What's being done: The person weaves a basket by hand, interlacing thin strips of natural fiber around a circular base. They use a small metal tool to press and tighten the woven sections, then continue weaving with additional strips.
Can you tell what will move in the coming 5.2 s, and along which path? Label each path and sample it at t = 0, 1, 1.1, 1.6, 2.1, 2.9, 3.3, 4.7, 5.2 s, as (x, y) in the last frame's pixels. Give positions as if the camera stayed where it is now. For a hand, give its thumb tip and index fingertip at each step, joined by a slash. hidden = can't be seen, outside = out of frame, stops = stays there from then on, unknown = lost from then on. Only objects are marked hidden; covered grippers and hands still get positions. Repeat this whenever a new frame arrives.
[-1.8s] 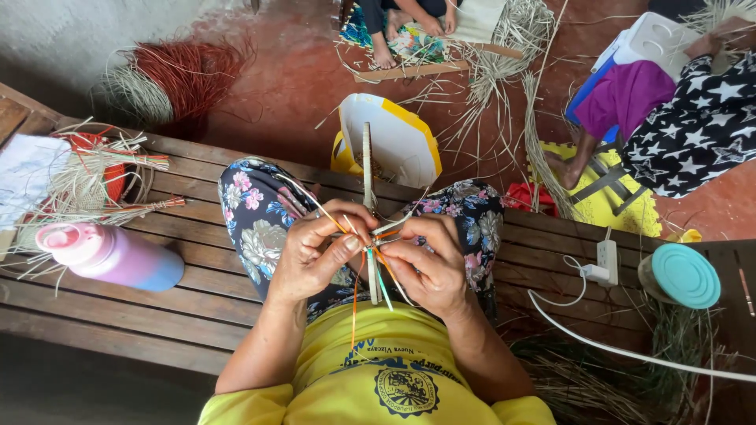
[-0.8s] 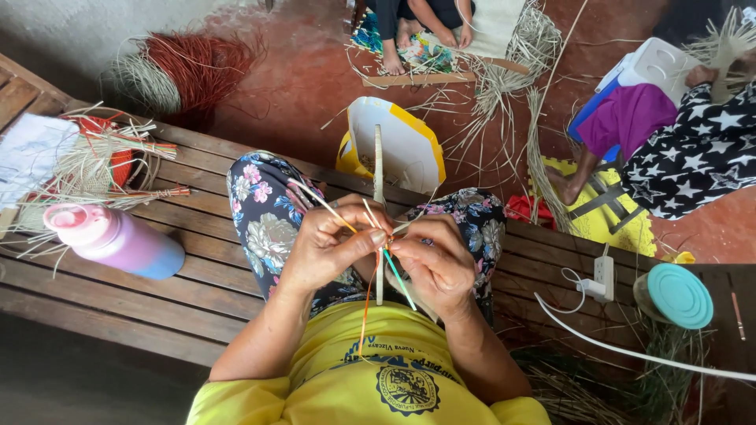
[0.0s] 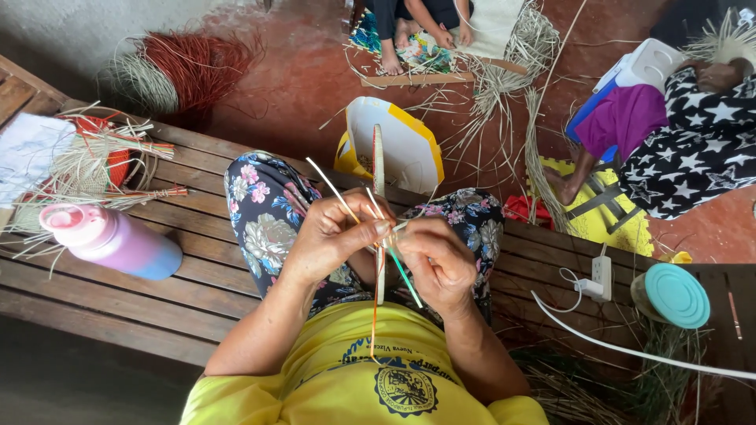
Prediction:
left hand: (391, 229)/(387, 224) (395, 218)/(396, 211) (398, 216)/(399, 209) (139, 197)/(83, 141) (371, 233)/(367, 227) (376, 239)/(379, 233) (374, 230)/(382, 228) (378, 229)/(380, 229) (373, 225)/(375, 225)
right hand: (403, 241)/(398, 241) (405, 238)/(393, 236) (409, 240)/(392, 241) (403, 236)/(394, 231) (393, 233)/(382, 230) (379, 242)/(394, 225) (378, 240)/(373, 219) (382, 235)/(382, 234) (388, 244)/(373, 244)

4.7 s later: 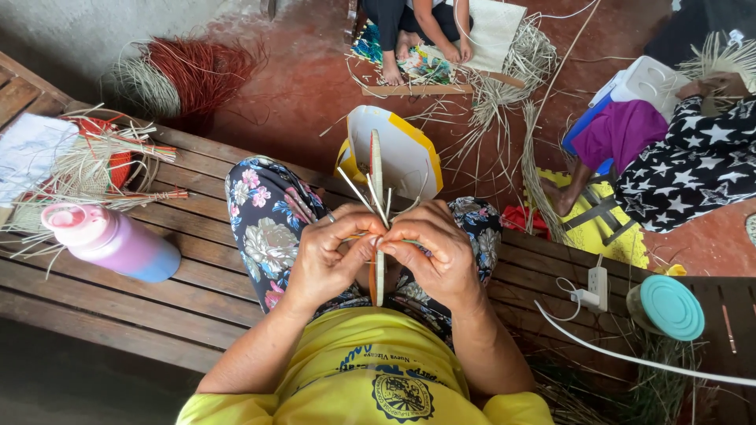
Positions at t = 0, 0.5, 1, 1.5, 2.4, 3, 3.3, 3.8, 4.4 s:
left hand: (381, 235)/(382, 235) (376, 231)/(378, 231) (380, 241)/(378, 240) (376, 241)/(377, 242) (372, 235)/(374, 236) (364, 244)/(353, 230) (359, 245)/(343, 236) (385, 272)/(387, 247) (363, 267)/(364, 269)
right hand: (385, 241)/(385, 240) (391, 249)/(376, 249) (381, 221)/(376, 213) (377, 218)/(377, 216) (388, 262)/(384, 260) (377, 251)/(376, 238) (380, 267)/(384, 267) (371, 252)/(366, 255) (390, 262)/(387, 251)

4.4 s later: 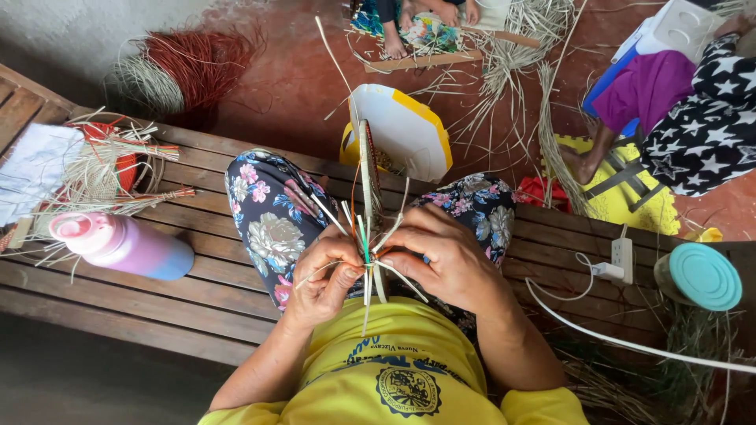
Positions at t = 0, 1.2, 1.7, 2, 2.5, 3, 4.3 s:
flat woven basket piece with loose fiber strips: (370, 220) (363, 220) (362, 218) (359, 217) (361, 218) (358, 219) (350, 218)
left hand: (356, 263)/(358, 265) (360, 250)/(367, 245) (372, 259)/(364, 255) (359, 250)/(360, 250) (356, 246)/(356, 246) (353, 245)/(357, 240) (324, 233)/(305, 224)
right hand: (383, 256)/(379, 245) (378, 235)/(373, 236) (374, 238)/(372, 234) (373, 247)/(364, 228) (374, 243)/(374, 241) (370, 244)/(363, 249) (353, 264)/(334, 256)

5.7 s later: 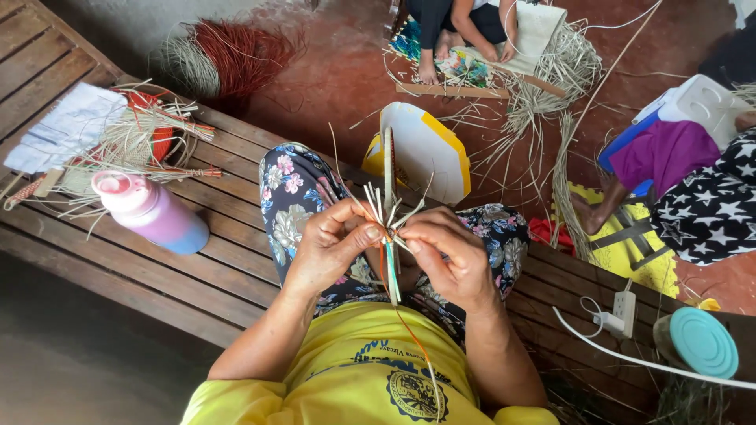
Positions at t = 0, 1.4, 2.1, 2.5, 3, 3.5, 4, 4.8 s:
flat woven basket piece with loose fiber strips: (390, 221) (399, 219) (405, 219) stops
left hand: (378, 228)/(383, 221) (394, 242)/(394, 218) (387, 235)/(396, 222) (396, 239)/(403, 226) (400, 243)/(406, 231) (405, 244)/(400, 242) (390, 223)/(399, 228) (400, 242)/(407, 232)
right hand: (412, 240)/(402, 232) (405, 247)/(393, 248) (411, 247)/(404, 238) (412, 243)/(409, 233) (414, 239)/(411, 241) (413, 245)/(407, 245) (416, 243)/(398, 242) (415, 244)/(403, 239)

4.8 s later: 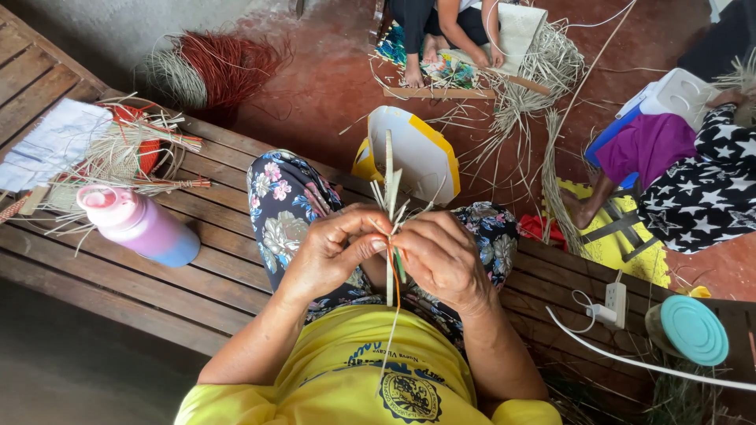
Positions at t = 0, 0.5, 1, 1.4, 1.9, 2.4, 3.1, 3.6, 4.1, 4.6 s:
right hand: (401, 244)/(388, 240) (404, 236)/(400, 232) (398, 242)/(378, 233) (398, 242)/(377, 251) (401, 233)/(380, 229) (396, 241)/(385, 235) (397, 260)/(387, 260) (392, 233)/(382, 222) (417, 252)/(399, 249) (392, 250)/(386, 248)

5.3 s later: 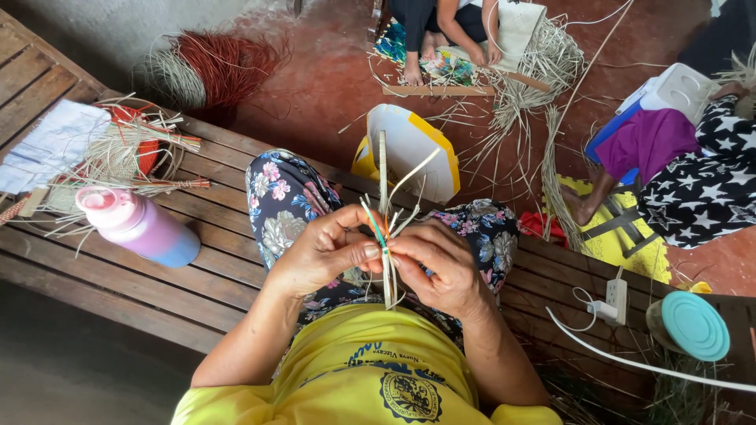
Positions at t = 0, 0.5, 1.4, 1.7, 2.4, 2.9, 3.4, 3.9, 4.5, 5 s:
left hand: (377, 253)/(387, 231) (389, 258)/(394, 246) (387, 247)/(390, 244) (389, 250)/(389, 250) (383, 248)/(381, 247) (374, 243)/(373, 241) (365, 244)/(364, 238) (373, 248)/(363, 238) (379, 239)/(387, 242) (380, 240)/(385, 243)
right hand: (392, 253)/(384, 243) (389, 236)/(379, 233) (399, 250)/(384, 247) (398, 229)/(394, 229) (395, 233)/(392, 235) (390, 252)/(391, 237) (400, 245)/(389, 246) (409, 265)/(409, 261) (455, 231)/(399, 228) (392, 257)/(386, 228)

